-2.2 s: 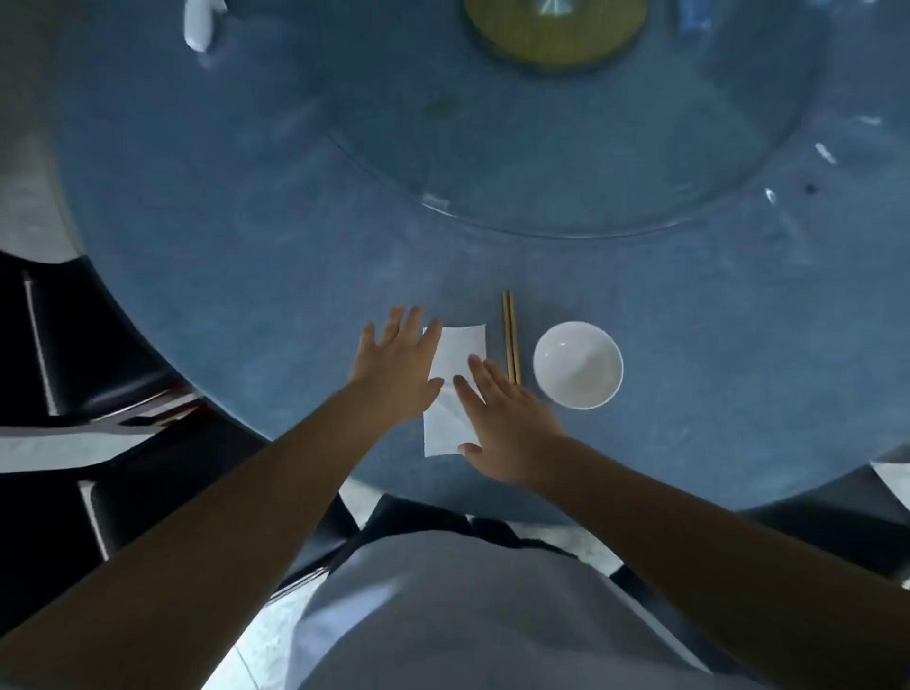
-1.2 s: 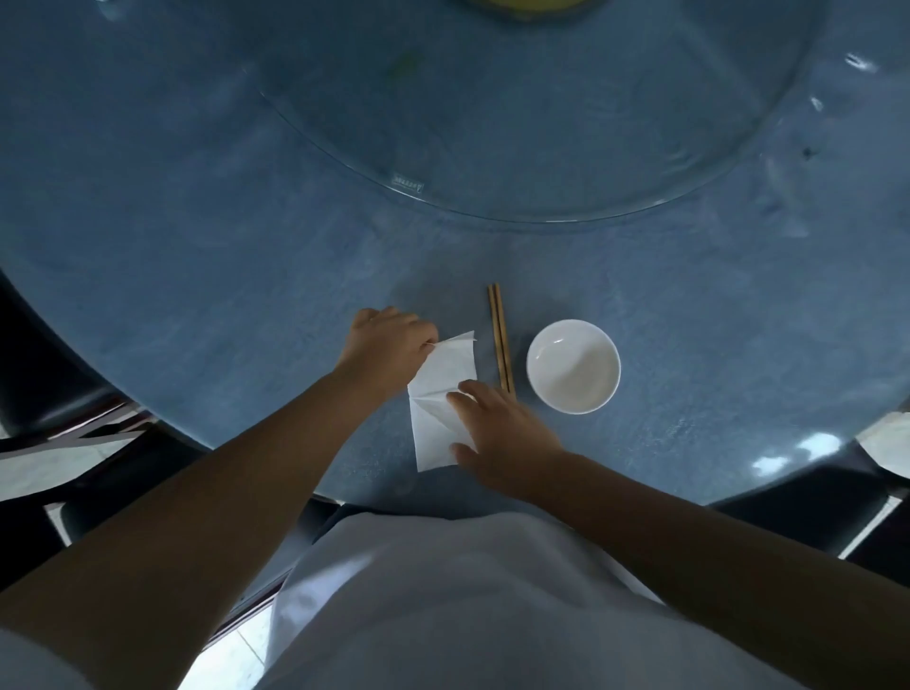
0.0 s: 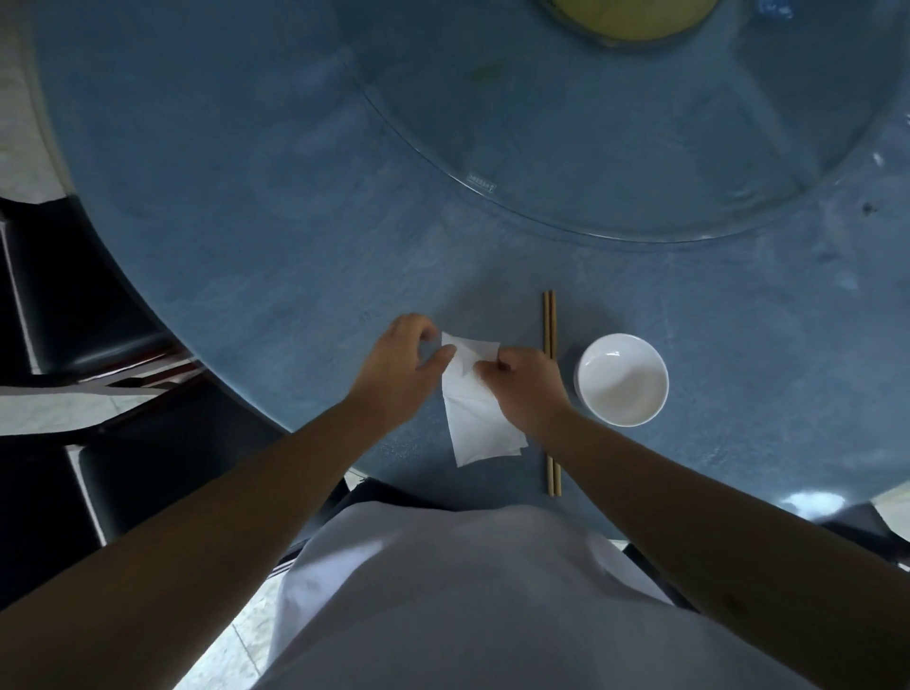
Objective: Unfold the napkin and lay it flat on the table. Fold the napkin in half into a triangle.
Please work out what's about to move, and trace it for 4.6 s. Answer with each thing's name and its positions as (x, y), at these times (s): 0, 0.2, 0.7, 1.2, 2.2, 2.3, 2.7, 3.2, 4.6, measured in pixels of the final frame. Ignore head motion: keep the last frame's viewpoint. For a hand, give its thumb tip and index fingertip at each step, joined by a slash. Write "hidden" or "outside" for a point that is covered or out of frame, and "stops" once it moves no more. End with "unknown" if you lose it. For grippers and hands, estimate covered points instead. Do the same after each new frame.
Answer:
white paper napkin: (479, 400) (476, 411) (475, 415) (447, 389) (441, 358) stops
left hand: (449, 348)/(435, 343) (465, 355)/(458, 368) (442, 376)/(442, 384) (380, 339)/(379, 338) (431, 363)/(432, 328) (434, 365)/(427, 319) (435, 378)/(411, 301) (398, 403)/(383, 327) (383, 412)/(384, 409)
right hand: (483, 363)/(498, 389) (461, 370)/(475, 396) (477, 376)/(482, 405) (509, 329)/(508, 359) (447, 357)/(444, 328) (444, 366)/(442, 319) (440, 381)/(458, 301) (455, 414)/(467, 332) (496, 404)/(497, 414)

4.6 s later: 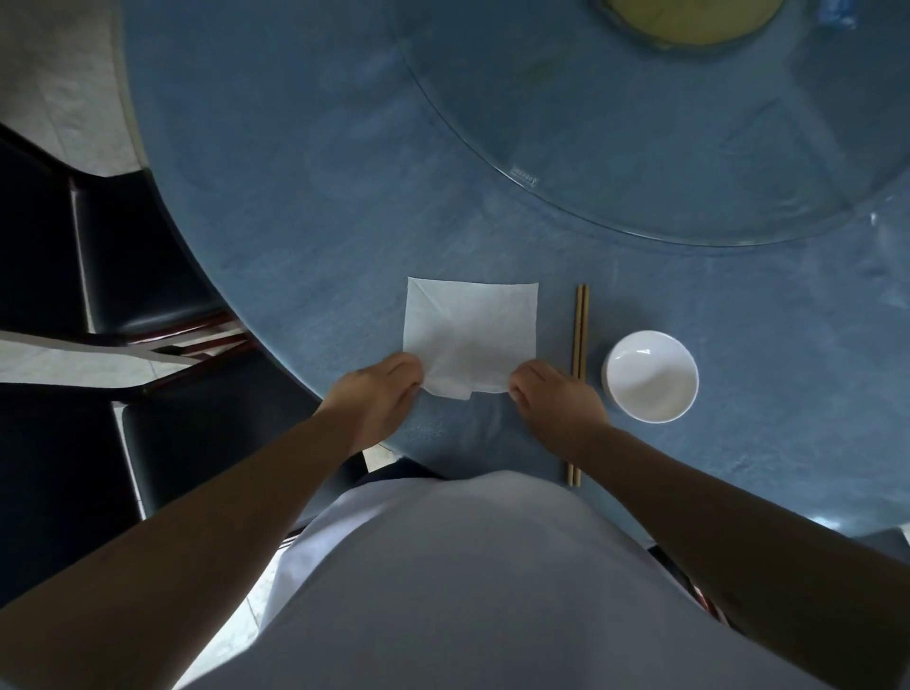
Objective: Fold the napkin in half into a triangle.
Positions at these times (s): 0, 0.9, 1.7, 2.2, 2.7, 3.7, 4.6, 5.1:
white paper napkin: (471, 339) (462, 374) (448, 368) (455, 364) (450, 361) (456, 364) (456, 355) (453, 351)
left hand: (414, 385)/(414, 384) (377, 402)/(396, 388) (379, 369)/(377, 336) (421, 385)/(425, 348) (459, 446)/(458, 388) (441, 312)/(434, 285) (428, 331)/(425, 315) (415, 330)/(409, 318)
right hand: (523, 389)/(523, 399) (490, 466)/(479, 443) (518, 347)/(516, 351) (495, 347)/(498, 323) (461, 334)/(460, 285) (480, 300)/(482, 305) (481, 315)/(483, 315) (494, 324)/(503, 326)

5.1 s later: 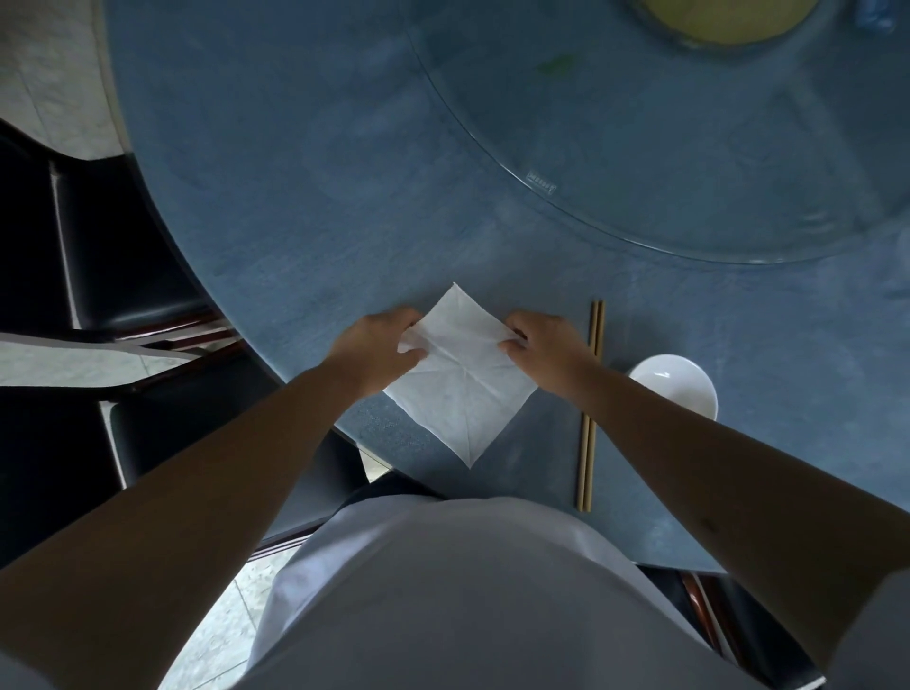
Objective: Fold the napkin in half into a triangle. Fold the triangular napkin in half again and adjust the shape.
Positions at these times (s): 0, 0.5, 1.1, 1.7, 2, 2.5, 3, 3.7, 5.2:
white paper napkin: (462, 370) (468, 391) (462, 402) (465, 404) (467, 403) (466, 402) (466, 402) (458, 407) (448, 392)
left hand: (422, 347)/(416, 333) (391, 373)/(395, 378) (389, 392)/(389, 396) (408, 406)/(400, 382) (452, 417)/(435, 363) (459, 439)/(420, 365) (470, 434)/(437, 372) (402, 393)/(367, 353) (413, 306)/(408, 324)
right hand: (505, 342)/(516, 345) (532, 362)/(531, 371) (531, 395)/(525, 391) (530, 372)/(532, 365) (496, 407)/(491, 388) (499, 430)/(529, 368) (470, 409)/(484, 355) (517, 385)/(527, 356) (504, 424)/(511, 430)

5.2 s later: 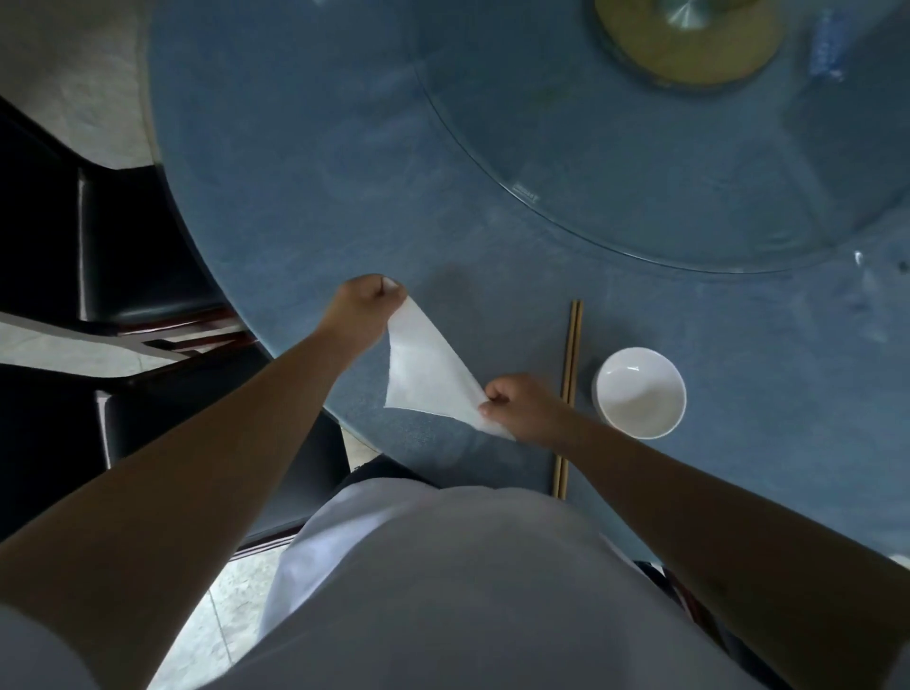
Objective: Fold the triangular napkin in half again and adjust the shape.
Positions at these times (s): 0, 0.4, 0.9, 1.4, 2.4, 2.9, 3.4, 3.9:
white paper napkin: (431, 373) (466, 366) (475, 362) (471, 367) (468, 361) (467, 349) stops
left hand: (402, 291)/(397, 309) (478, 284)/(462, 298) (452, 389)/(456, 343) (440, 427)/(437, 369) (447, 419)/(441, 388) (424, 390)/(423, 386) (413, 379)/(408, 387) (414, 381)/(406, 387)
right hand: (483, 408)/(490, 414) (496, 427)/(507, 425) (501, 431)/(492, 392) (507, 435)/(491, 430) (498, 393)/(514, 405) (487, 341)/(501, 358) (477, 315)/(485, 328) (484, 310)/(494, 322)

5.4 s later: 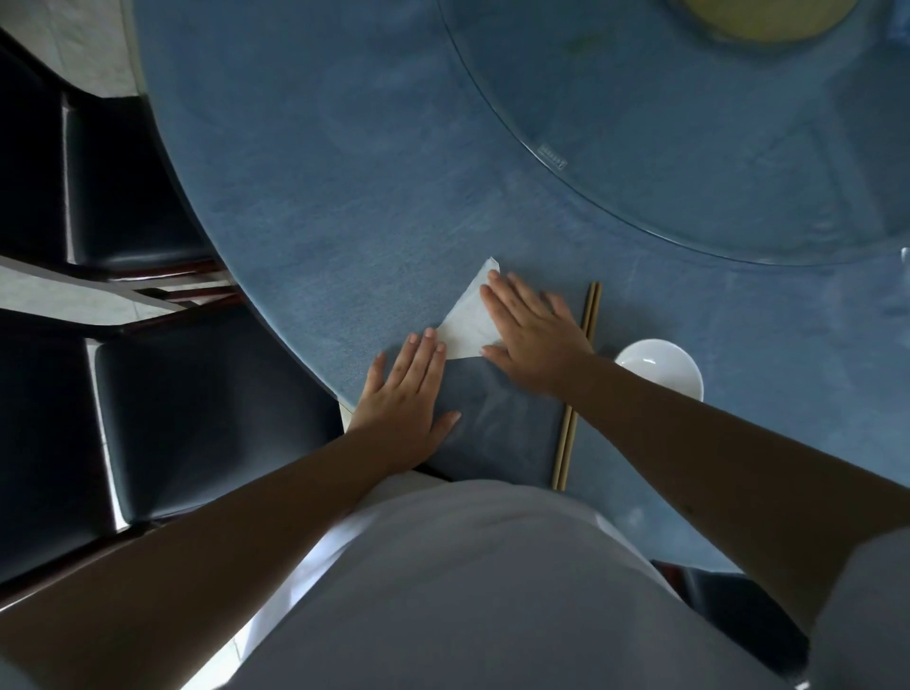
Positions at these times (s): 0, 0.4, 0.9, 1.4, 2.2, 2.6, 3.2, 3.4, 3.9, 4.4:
white paper napkin: (473, 323) (470, 326) (478, 315) (477, 312) (497, 337) (487, 377) (485, 381) (483, 363) (510, 369) (528, 361)
left hand: (456, 410)/(435, 344) (449, 422)/(425, 356) (484, 374)/(483, 339) (493, 352)/(483, 361) (466, 320)/(470, 306) (462, 352)/(463, 358) (495, 335)/(494, 343) (493, 309)/(493, 317) (533, 313)/(528, 322) (569, 306)/(555, 314)
right hand: (485, 346)/(492, 287) (483, 353)/(488, 294) (510, 379)/(527, 349) (521, 407)/(530, 378) (504, 326)/(512, 313) (491, 360)/(497, 337) (491, 400)/(526, 347) (512, 410)/(507, 413) (535, 423)/(528, 443) (537, 418)/(522, 427)

